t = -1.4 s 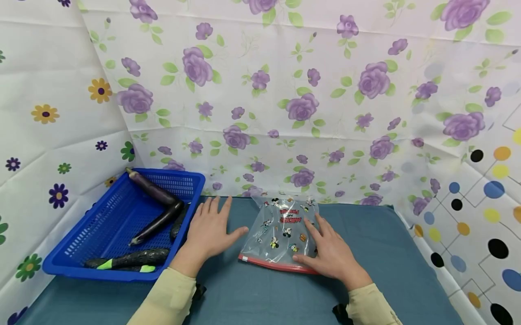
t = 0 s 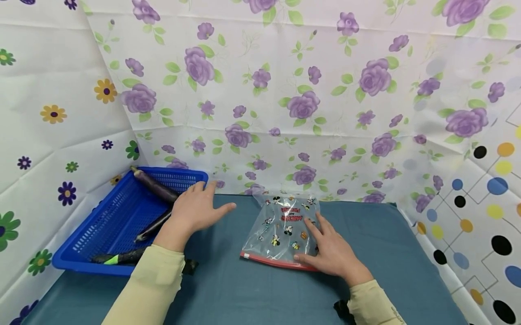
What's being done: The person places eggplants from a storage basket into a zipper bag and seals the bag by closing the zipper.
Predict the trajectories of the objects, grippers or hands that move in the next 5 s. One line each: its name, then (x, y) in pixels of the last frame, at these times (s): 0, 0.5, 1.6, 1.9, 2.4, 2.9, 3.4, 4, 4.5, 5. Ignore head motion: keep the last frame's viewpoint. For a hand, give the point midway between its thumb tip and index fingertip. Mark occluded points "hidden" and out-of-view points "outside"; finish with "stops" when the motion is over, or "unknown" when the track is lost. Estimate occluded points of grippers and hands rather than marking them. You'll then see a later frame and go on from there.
left hand: (222, 191) (211, 184) (193, 180) (188, 181) (181, 186) (179, 193) (180, 202) (173, 208) (172, 212) (170, 215)

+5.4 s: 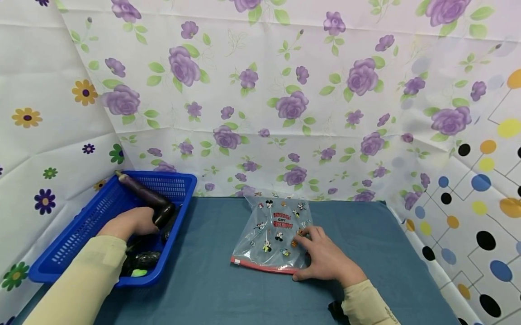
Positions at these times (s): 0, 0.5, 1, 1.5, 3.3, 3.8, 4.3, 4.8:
dark purple eggplant: (154, 226) (154, 226) (154, 226) (154, 226) (153, 225) (150, 221) (150, 216) (157, 209)
left hand: (156, 225) (155, 228) (156, 229) (155, 228) (154, 228) (152, 224) (153, 219) (162, 211)
right hand: (289, 253) (289, 255) (291, 255) (293, 255) (299, 262) (297, 258) stops

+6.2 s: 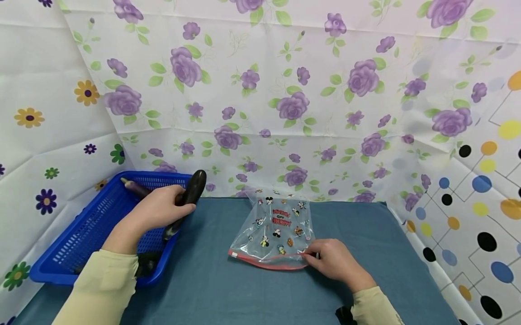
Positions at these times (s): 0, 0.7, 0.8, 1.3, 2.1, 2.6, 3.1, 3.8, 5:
dark purple eggplant: (186, 201) (201, 204) (203, 205) (214, 210) (231, 229) (241, 238) (249, 247) (257, 260) (260, 269)
left hand: (191, 204) (203, 208) (204, 210) (216, 214) (233, 229) (242, 240) (248, 250) (256, 264) (258, 272)

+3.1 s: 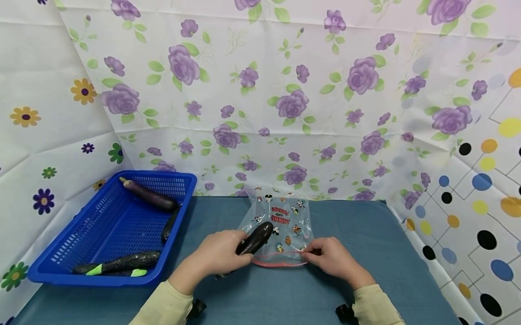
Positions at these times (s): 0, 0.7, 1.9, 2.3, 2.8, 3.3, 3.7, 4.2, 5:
dark purple eggplant: (248, 246) (257, 259) (259, 268) (258, 268) (256, 268) (255, 267) (256, 266) stops
left hand: (248, 249) (255, 263) (257, 271) (255, 271) stops

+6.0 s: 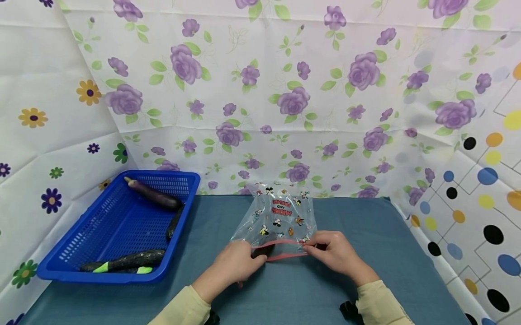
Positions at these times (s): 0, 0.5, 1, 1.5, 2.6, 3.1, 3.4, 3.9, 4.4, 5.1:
dark purple eggplant: (258, 255) (258, 255) (260, 257) (261, 256) (270, 246) (274, 242) (277, 239) (282, 234) (283, 231) (284, 229)
left hand: (257, 262) (256, 265) (255, 269) (257, 269) (254, 260) (254, 259) (257, 257) (263, 254) (268, 255) (273, 254)

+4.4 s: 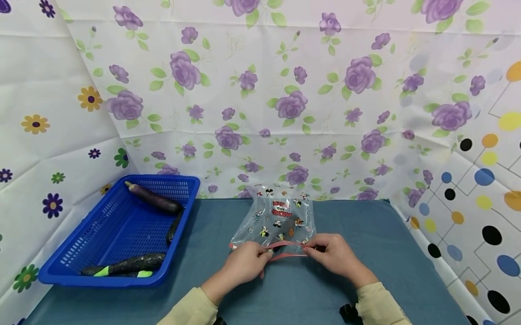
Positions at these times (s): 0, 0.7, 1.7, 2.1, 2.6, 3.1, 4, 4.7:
left hand: (268, 257) (272, 257) (269, 257) (265, 241) (255, 213) (241, 195) (199, 169) (178, 165)

